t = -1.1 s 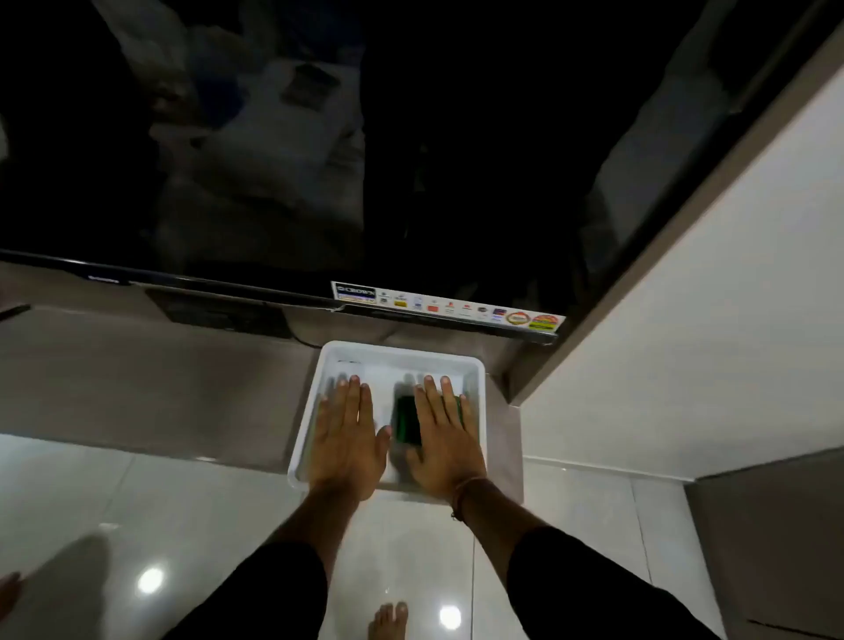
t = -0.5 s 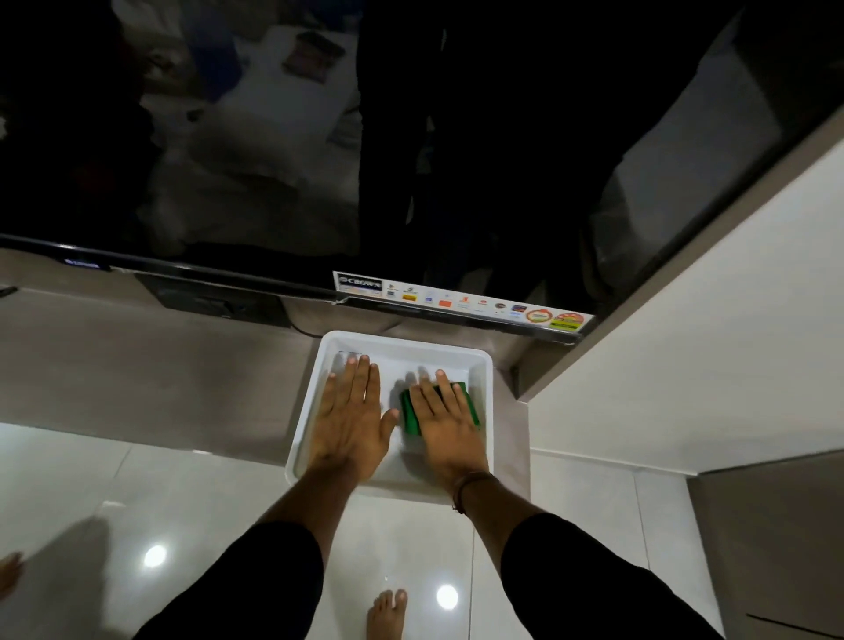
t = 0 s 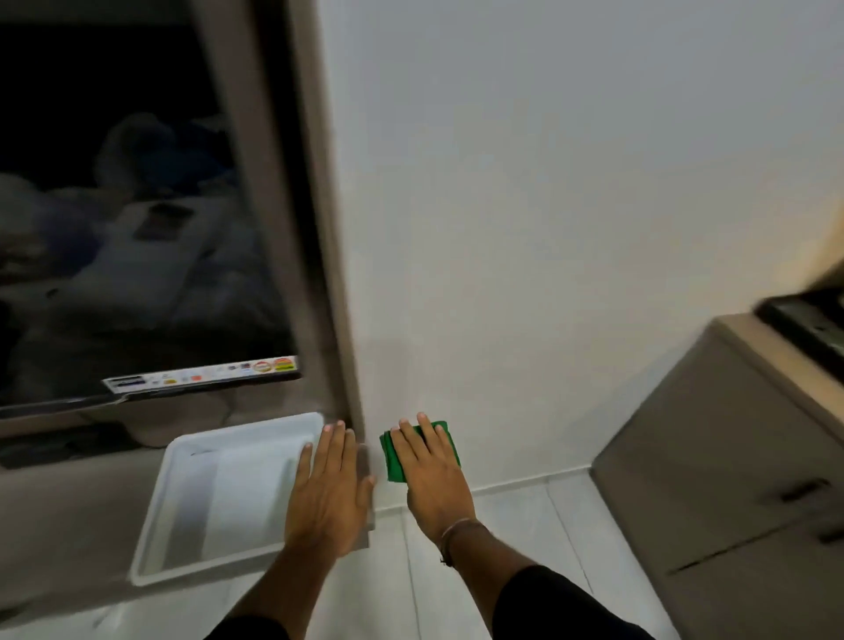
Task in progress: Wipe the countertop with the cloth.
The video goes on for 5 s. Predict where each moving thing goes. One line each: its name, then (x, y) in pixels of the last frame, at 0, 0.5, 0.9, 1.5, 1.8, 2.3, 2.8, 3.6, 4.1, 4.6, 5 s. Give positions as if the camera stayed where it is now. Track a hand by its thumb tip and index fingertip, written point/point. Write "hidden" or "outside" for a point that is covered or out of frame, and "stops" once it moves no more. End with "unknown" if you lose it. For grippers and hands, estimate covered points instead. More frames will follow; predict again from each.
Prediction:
green cloth: (418, 450) (807, 532) outside outside outside outside outside outside outside outside outside
left hand: (385, 468)/(358, 431) (786, 519)/(734, 454) outside outside outside outside outside stops
right hand: (428, 479)/(410, 426) (809, 556)/(807, 490) outside outside outside outside outside outside outside outside outside

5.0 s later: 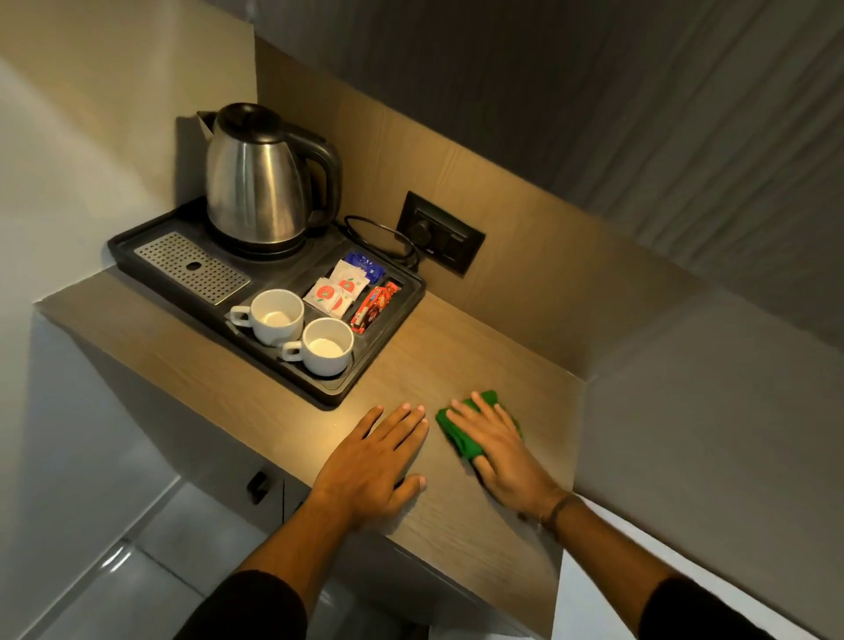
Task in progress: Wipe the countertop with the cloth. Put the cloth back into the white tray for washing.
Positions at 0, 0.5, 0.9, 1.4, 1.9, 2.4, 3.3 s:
green cloth: (473, 424) (494, 466) (501, 485) (505, 503) (484, 487) outside hidden
left hand: (425, 472)/(425, 415) (425, 471)/(424, 415) (425, 471)/(425, 414) (423, 474)/(423, 417) (400, 497)/(397, 428) outside unknown
right hand: (478, 457)/(454, 418) (499, 488)/(481, 444) (506, 509)/(493, 460) (501, 525)/(495, 467) (473, 508)/(477, 456) outside/(254, 627) unknown

